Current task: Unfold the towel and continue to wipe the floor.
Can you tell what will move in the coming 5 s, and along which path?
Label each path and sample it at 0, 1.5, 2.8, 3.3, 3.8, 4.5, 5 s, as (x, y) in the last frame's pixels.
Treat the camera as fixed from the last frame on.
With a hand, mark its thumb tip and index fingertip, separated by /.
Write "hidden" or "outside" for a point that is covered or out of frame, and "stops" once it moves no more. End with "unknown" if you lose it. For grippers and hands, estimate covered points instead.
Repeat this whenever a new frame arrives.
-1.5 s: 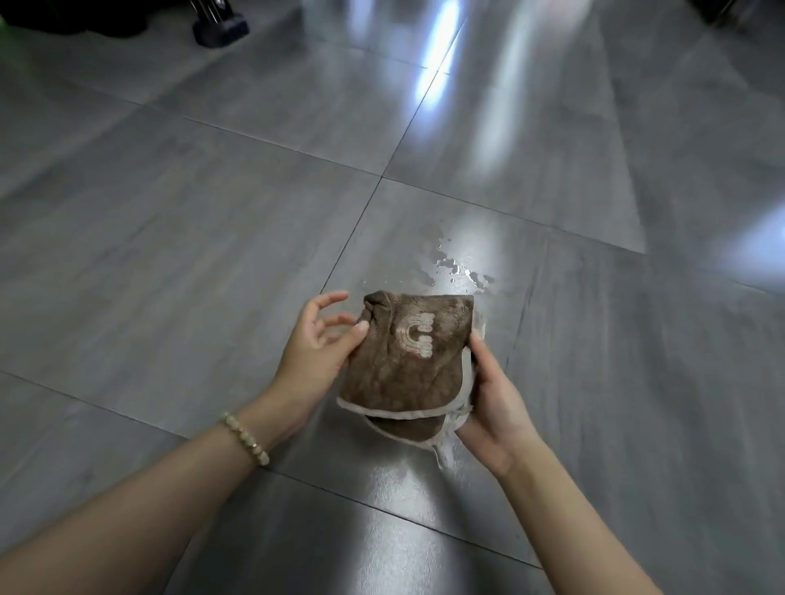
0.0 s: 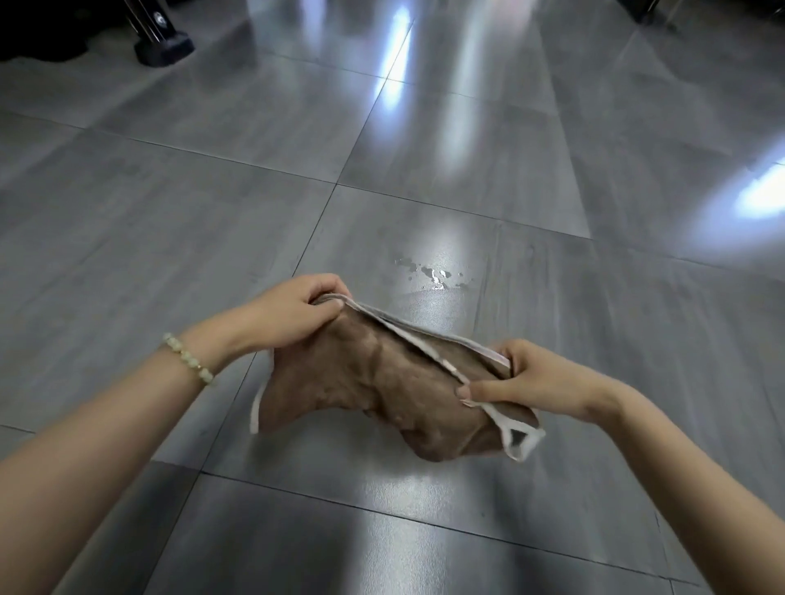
brown towel with white trim: (390, 378) (446, 438) (322, 340) (335, 390) (383, 417) (407, 314) (314, 290)
left hand: (350, 307)/(354, 311) (421, 407)/(412, 392) (257, 342)/(257, 325) (271, 343)/(269, 323) (302, 367)/(297, 345) (225, 330)/(224, 309) (238, 289)/(240, 278)
right hand: (453, 391)/(467, 393) (489, 417)/(488, 403) (290, 345)/(299, 309) (300, 408)/(300, 365) (357, 429)/(347, 392) (410, 305)/(401, 294) (295, 283)/(298, 254)

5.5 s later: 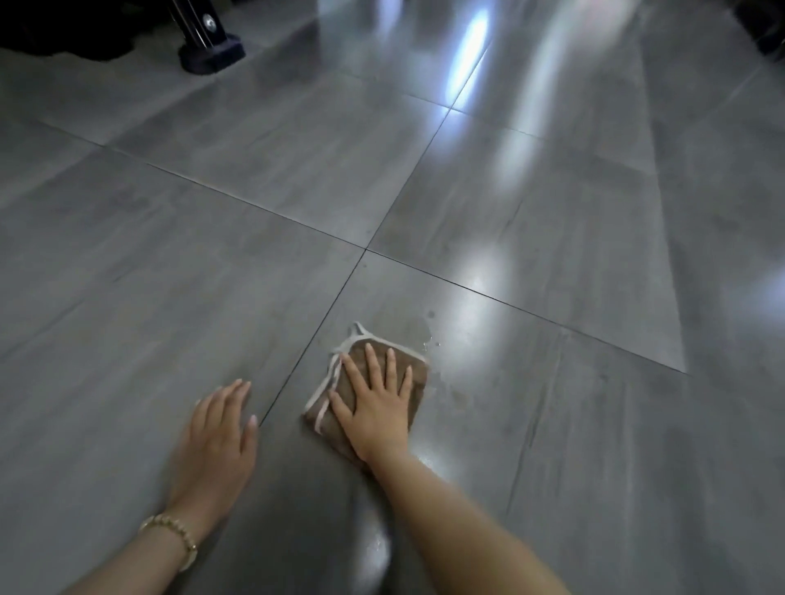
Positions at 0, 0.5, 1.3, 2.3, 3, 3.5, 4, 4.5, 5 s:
brown towel with white trim: (370, 395) (491, 367) (508, 348) (526, 405) (699, 556) (671, 571) (640, 542) (593, 465) (605, 397)
left hand: (253, 415)/(245, 395) (351, 334)/(339, 319) (389, 359)/(373, 339) (416, 339)/(397, 321) (478, 433)/(460, 383) (457, 400)/(436, 353) (439, 403)/(427, 358) (446, 387)/(431, 351) (408, 349)/(385, 320)
right hand: (334, 394)/(346, 364) (454, 342)/(470, 324) (483, 323)/(494, 306) (494, 399)/(497, 371) (665, 519)/(685, 505) (627, 533)/(652, 512) (596, 511)/(623, 490) (557, 456)/(580, 428) (572, 385)/(598, 370)

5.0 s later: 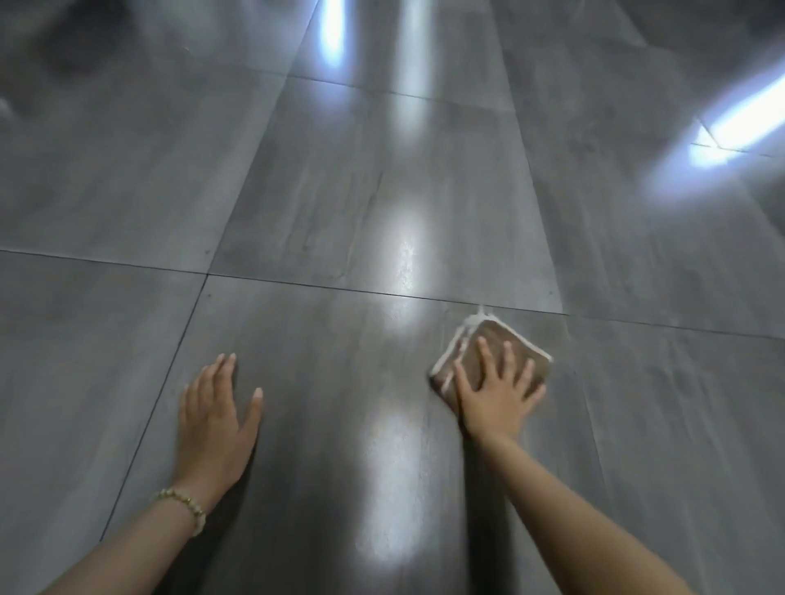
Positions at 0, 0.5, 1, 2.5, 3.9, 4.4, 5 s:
brown towel with white trim: (489, 366) (186, 376) (216, 308) (376, 397) outside outside outside
left hand: (259, 390)/(233, 359) (152, 389)/(127, 370) (46, 419)/(30, 407) (108, 514)/(91, 467) outside outside outside
right hand: (456, 363)/(480, 338) (146, 404)/(140, 377) (181, 302)/(188, 279) (350, 404)/(350, 373) outside outside outside

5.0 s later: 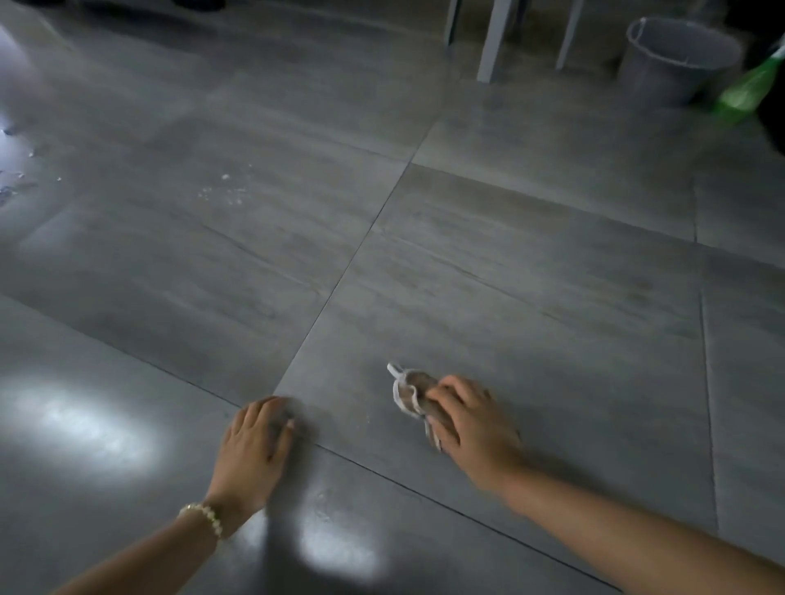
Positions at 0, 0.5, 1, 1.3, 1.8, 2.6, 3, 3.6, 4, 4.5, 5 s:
brown towel with white trim: (429, 405) (470, 376) (428, 372) (337, 379) (295, 409) (622, 493) (480, 480) (541, 483) (610, 385) (680, 387) (675, 397)
left hand: (296, 422)/(293, 401) (252, 411)/(249, 386) (233, 430)/(225, 402) (244, 416)/(237, 390) (232, 412)/(215, 383) (397, 422)/(380, 384) (441, 436)/(428, 396) (474, 406)/(461, 371) (429, 374)/(413, 344) (423, 372)/(402, 353) (400, 371)/(376, 349)
right hand: (432, 417)/(431, 402) (447, 388)/(454, 363) (399, 365)/(406, 342) (303, 386)/(298, 357) (265, 442)/(252, 413) (580, 473)/(587, 450) (451, 494)/(441, 462) (513, 502)/(501, 466) (578, 369)/(581, 352) (639, 363)/(652, 349) (640, 376)/(643, 363)

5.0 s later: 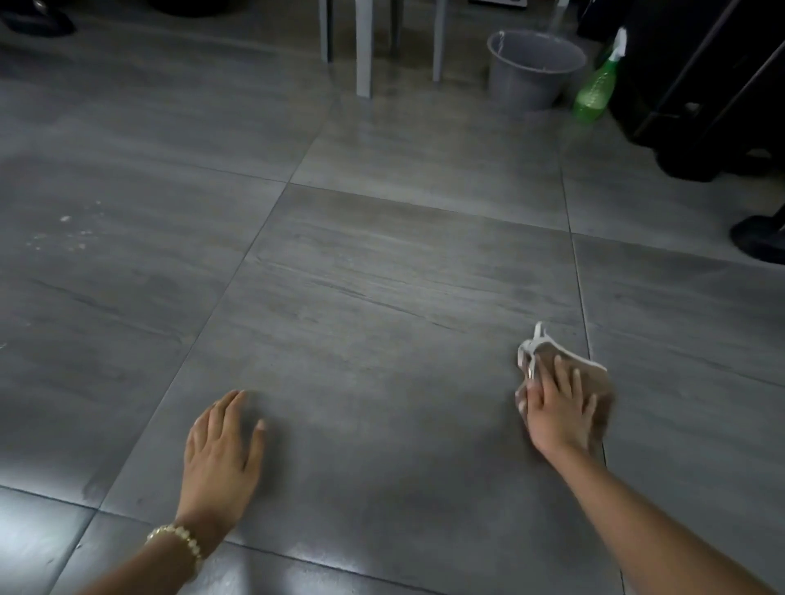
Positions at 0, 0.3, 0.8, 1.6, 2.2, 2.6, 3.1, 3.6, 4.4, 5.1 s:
brown towel with white trim: (565, 390) (377, 459) (556, 450) hidden hidden outside (540, 220) (475, 337) (522, 249) (515, 233)
left hand: (263, 423)/(245, 398) (278, 416)/(263, 391) (295, 407)/(281, 373) unknown
right hand: (530, 375)/(535, 360) (339, 494)/(323, 476) (551, 410)/(554, 395) unknown

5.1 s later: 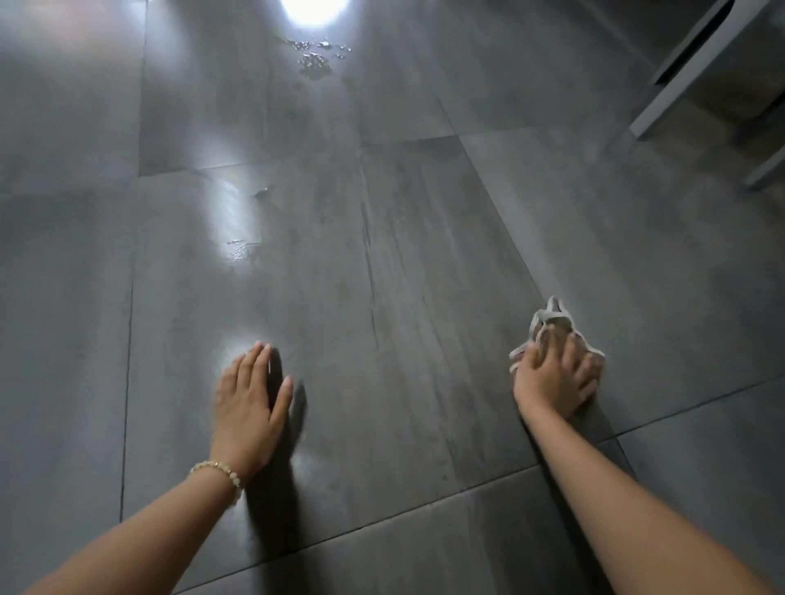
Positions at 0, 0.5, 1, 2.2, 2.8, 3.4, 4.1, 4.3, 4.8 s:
brown towel with white trim: (558, 361) (407, 340) (542, 388) (415, 429) (272, 491) (240, 401) (498, 280) (364, 274) (471, 239)
left hand: (290, 378)/(266, 350) (228, 374)/(205, 349) (296, 391)/(276, 360) (254, 413)/(236, 384) (150, 475)/(136, 448) (105, 441)/(99, 419) (229, 321)/(213, 309) (239, 323)/(217, 312) (228, 312)/(210, 304)
right hand: (534, 346)/(549, 335) (390, 347)/(386, 307) (498, 385)/(510, 360) (377, 432)/(380, 396) (241, 548)/(217, 509) (217, 438)/(197, 411) (466, 270)/(481, 259) (332, 270)/(336, 248) (436, 230)/(450, 217)

